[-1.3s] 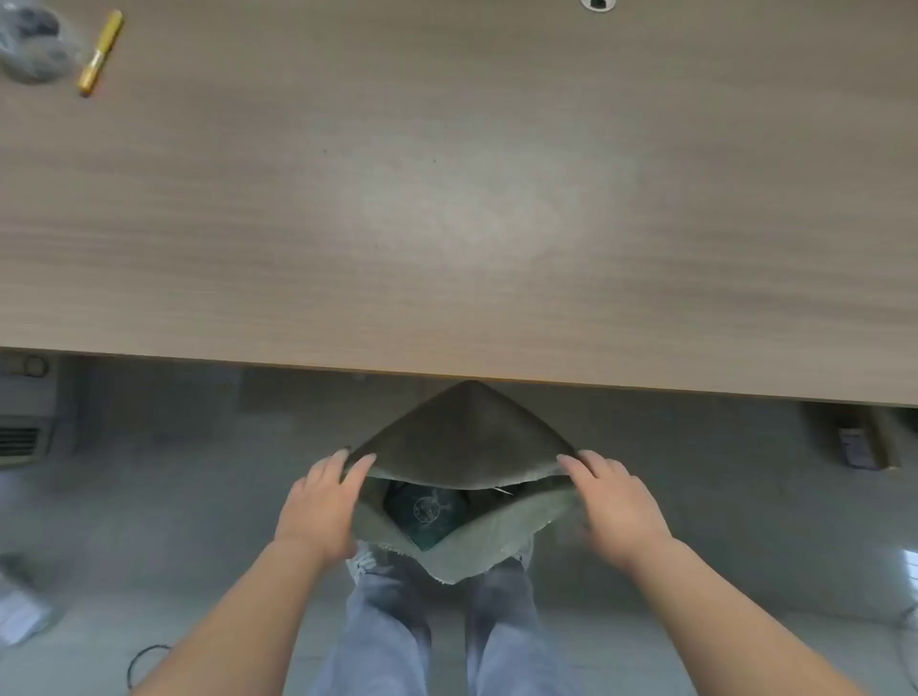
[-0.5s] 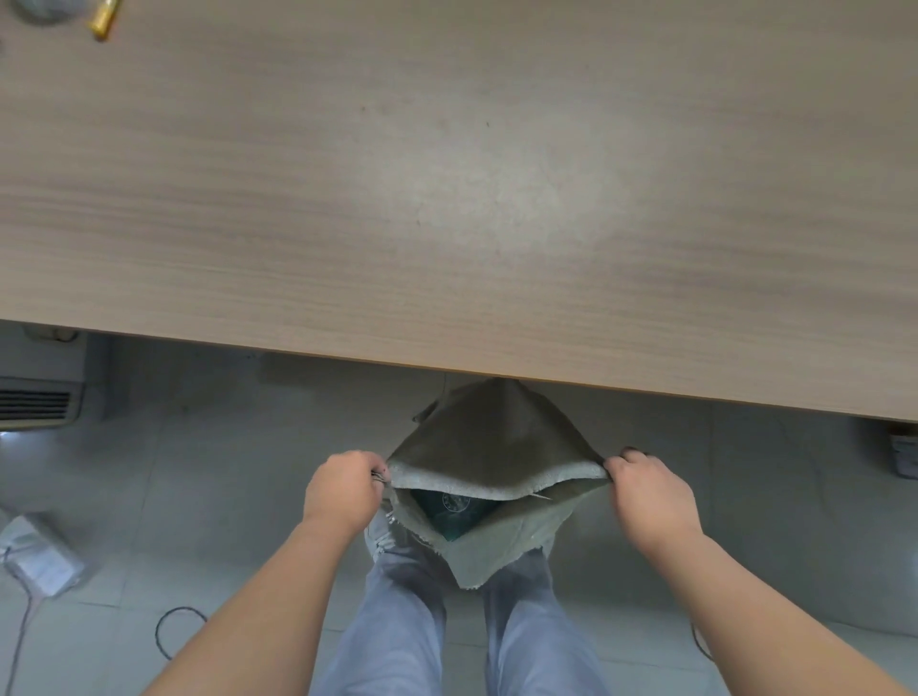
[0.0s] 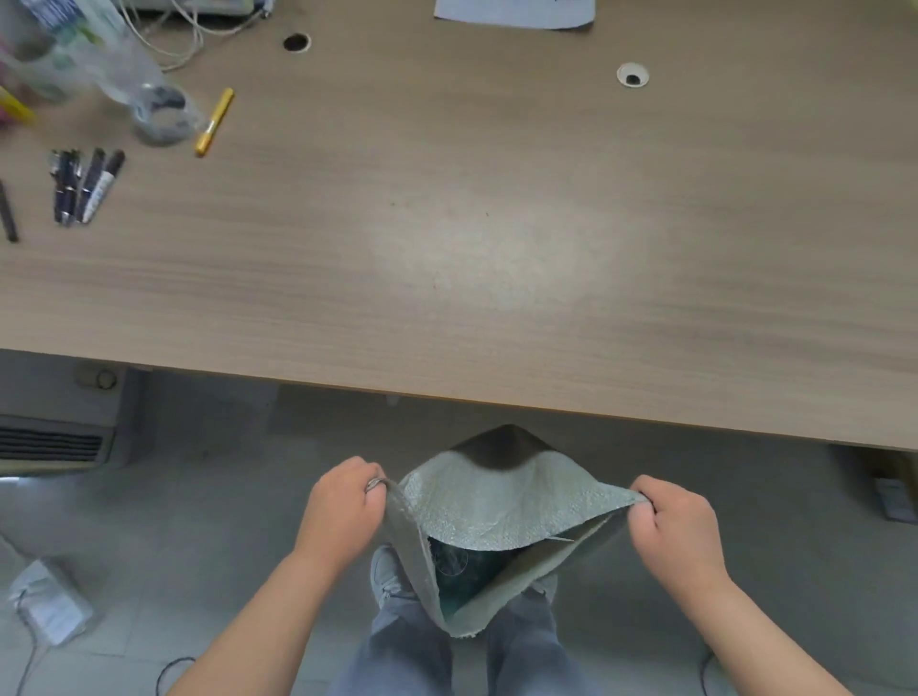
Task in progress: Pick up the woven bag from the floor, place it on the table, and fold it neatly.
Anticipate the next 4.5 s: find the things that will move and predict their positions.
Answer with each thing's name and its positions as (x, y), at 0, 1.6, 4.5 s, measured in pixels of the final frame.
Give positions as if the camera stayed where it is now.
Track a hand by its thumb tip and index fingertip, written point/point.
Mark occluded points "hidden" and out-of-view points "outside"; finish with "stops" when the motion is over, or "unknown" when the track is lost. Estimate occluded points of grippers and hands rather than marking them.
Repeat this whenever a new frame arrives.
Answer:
gray-green woven bag: (499, 517) hidden outside

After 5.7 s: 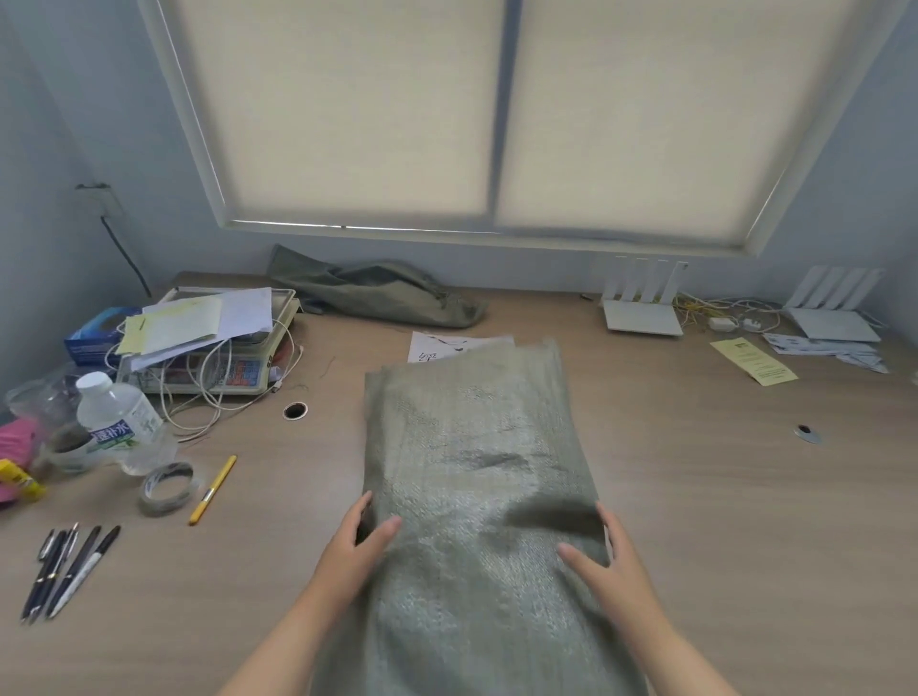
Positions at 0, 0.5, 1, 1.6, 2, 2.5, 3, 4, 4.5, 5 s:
gray-green woven bag: (480, 531) (473, 556) (471, 556) (477, 512) (483, 472) (457, 433) (428, 386) (446, 357) (432, 383) (404, 294)
left hand: (400, 517)/(379, 489) (368, 636)/(344, 609) (359, 650)/(343, 581) (352, 596)/(338, 557) (307, 506)/(291, 504) (294, 451)/(294, 413) (224, 319)/(232, 313) (183, 182)/(180, 191) (232, 325)/(239, 327) (157, 117)/(191, 133)
right hand: (554, 554)/(587, 502) (564, 652)/(585, 606) (585, 626)/(579, 569) (620, 556)/(609, 532) (649, 479)/(639, 465) (636, 400)/(644, 378) (619, 362)/(616, 324) (653, 160)/(647, 181) (592, 296)/(582, 300) (615, 139)/(609, 164)

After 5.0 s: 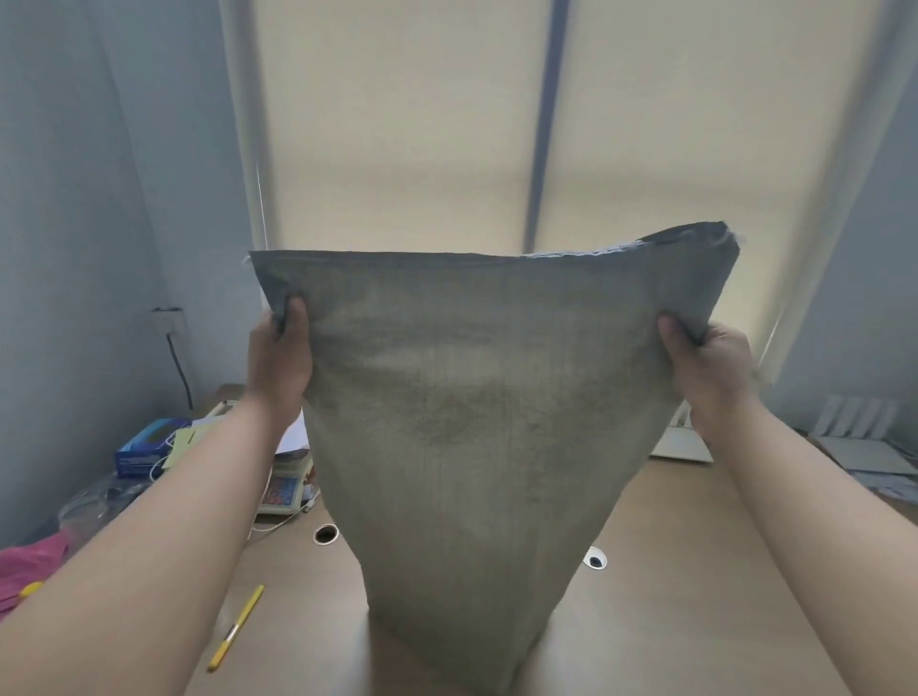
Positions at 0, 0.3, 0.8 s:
gray-green woven bag: (480, 438) (477, 418) (459, 444)
left hand: (297, 295)/(318, 305) (290, 254)/(306, 262) (314, 362)/(317, 357)
right hand: (658, 316)/(654, 334) (660, 278)/(664, 307) (625, 371)/(621, 368)

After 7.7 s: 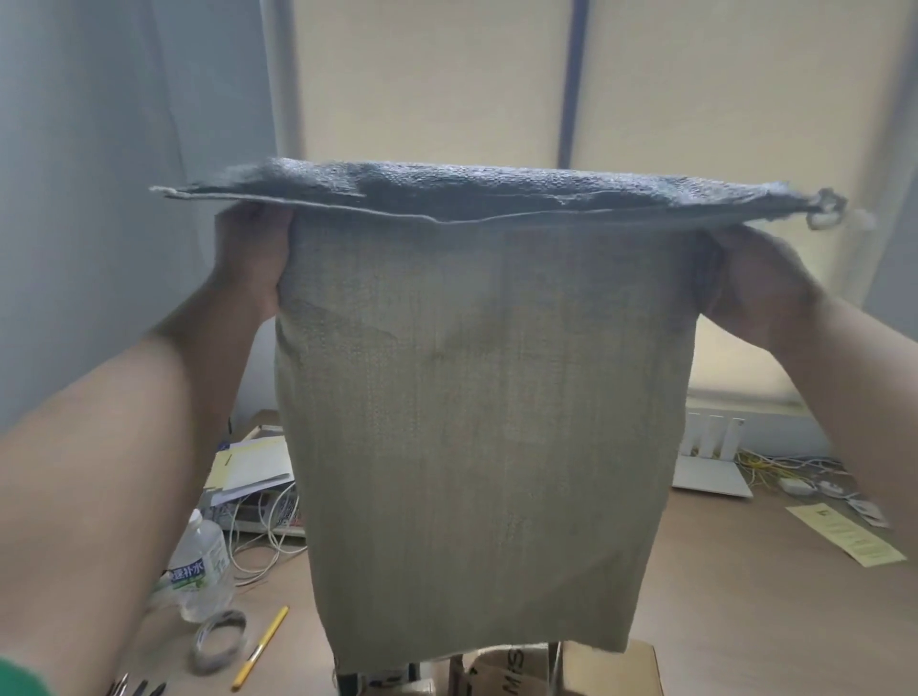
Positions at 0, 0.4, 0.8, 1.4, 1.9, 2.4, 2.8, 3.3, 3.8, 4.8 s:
gray-green woven bag: (480, 409) (493, 422) (493, 447) (485, 434) (508, 434) (502, 463) (502, 457) (498, 431) (517, 424) (523, 444)
left hand: (313, 185)/(314, 199) (328, 235)/(311, 244) (302, 221)/(302, 233) (287, 210)/(296, 210) (320, 283)/(317, 243) (328, 296)/(336, 291) (318, 288)/(325, 287) (308, 261)/(309, 258) (296, 209)/(291, 220) (326, 300)/(335, 290)
right hand: (690, 224)/(661, 223) (675, 264)/(667, 274) (711, 230)/(730, 248) (709, 256)/(685, 223) (698, 286)/(698, 217) (684, 353)/(675, 302) (701, 291)/(708, 291) (702, 267)/(706, 268) (752, 203)/(743, 226) (695, 277)/(706, 282)

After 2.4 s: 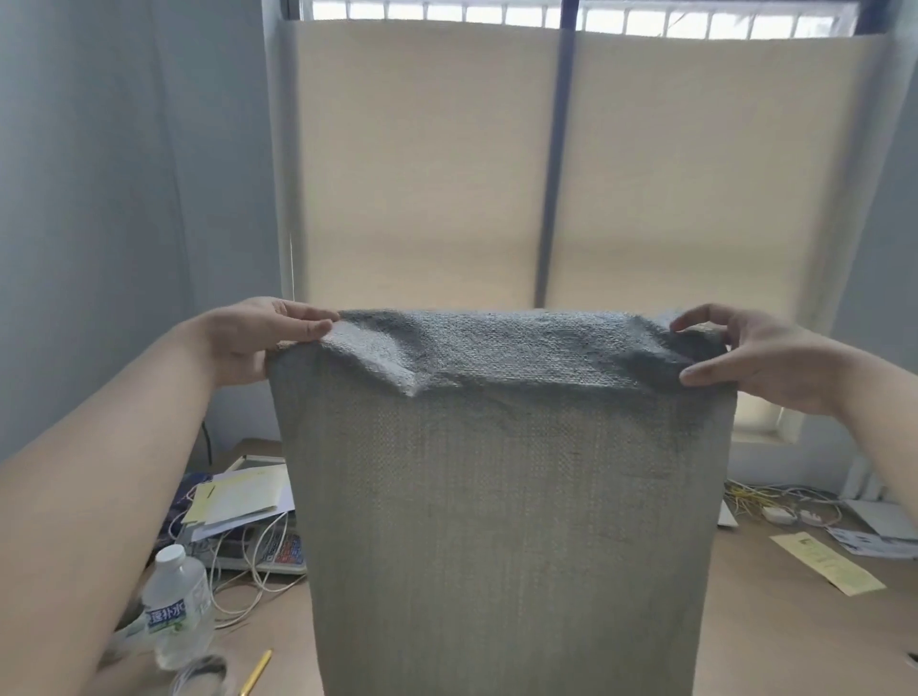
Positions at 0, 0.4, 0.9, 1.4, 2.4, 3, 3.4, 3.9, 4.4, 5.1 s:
gray-green woven bag: (509, 495) (510, 489) (505, 463) (525, 456) (528, 476) (506, 468) (519, 463) (529, 421) (541, 494) (530, 451)
left hand: (342, 331)/(345, 324) (331, 323)/(336, 321) (319, 296)/(321, 294) (312, 248)/(308, 258) (336, 334)/(344, 323) (336, 331)/(333, 330) (329, 350)/(338, 320) (319, 278)/(319, 286) (331, 362)/(335, 346) (334, 354)/(332, 336)
right hand: (680, 389)/(668, 340) (695, 333)/(698, 331) (693, 310)/(695, 310) (736, 254)/(727, 274) (688, 319)/(694, 322) (703, 352)/(690, 342) (681, 355)/(689, 341) (734, 290)/(723, 294) (711, 328)/(693, 345) (714, 372)/(694, 344)

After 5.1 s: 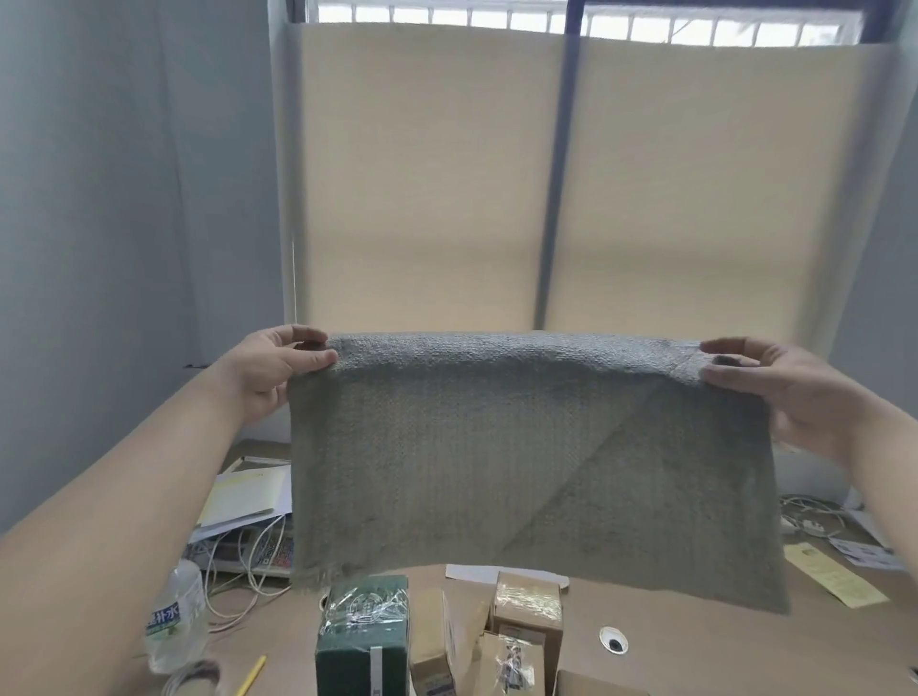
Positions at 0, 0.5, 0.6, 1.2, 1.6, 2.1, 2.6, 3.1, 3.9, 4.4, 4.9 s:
gray-green woven bag: (531, 459) (528, 445) (534, 436) (526, 417) (545, 434) (652, 480) (674, 515) (763, 546) outside outside outside
left hand: (333, 358)/(332, 339) (337, 365)/(341, 342) (338, 354)/(340, 344) (319, 320)/(318, 335) (365, 361)/(338, 333) (436, 386)/(437, 389) (475, 399)/(465, 412) (549, 427)/(547, 440) (830, 491)/(816, 488) (890, 565)/(880, 565) outside
right hand: (720, 381)/(698, 352) (722, 393)/(693, 354) (710, 399)/(687, 353) (701, 323)/(708, 340) (736, 341)/(738, 355) (850, 409)/(834, 417) (886, 446)/(873, 467) outside outside outside outside

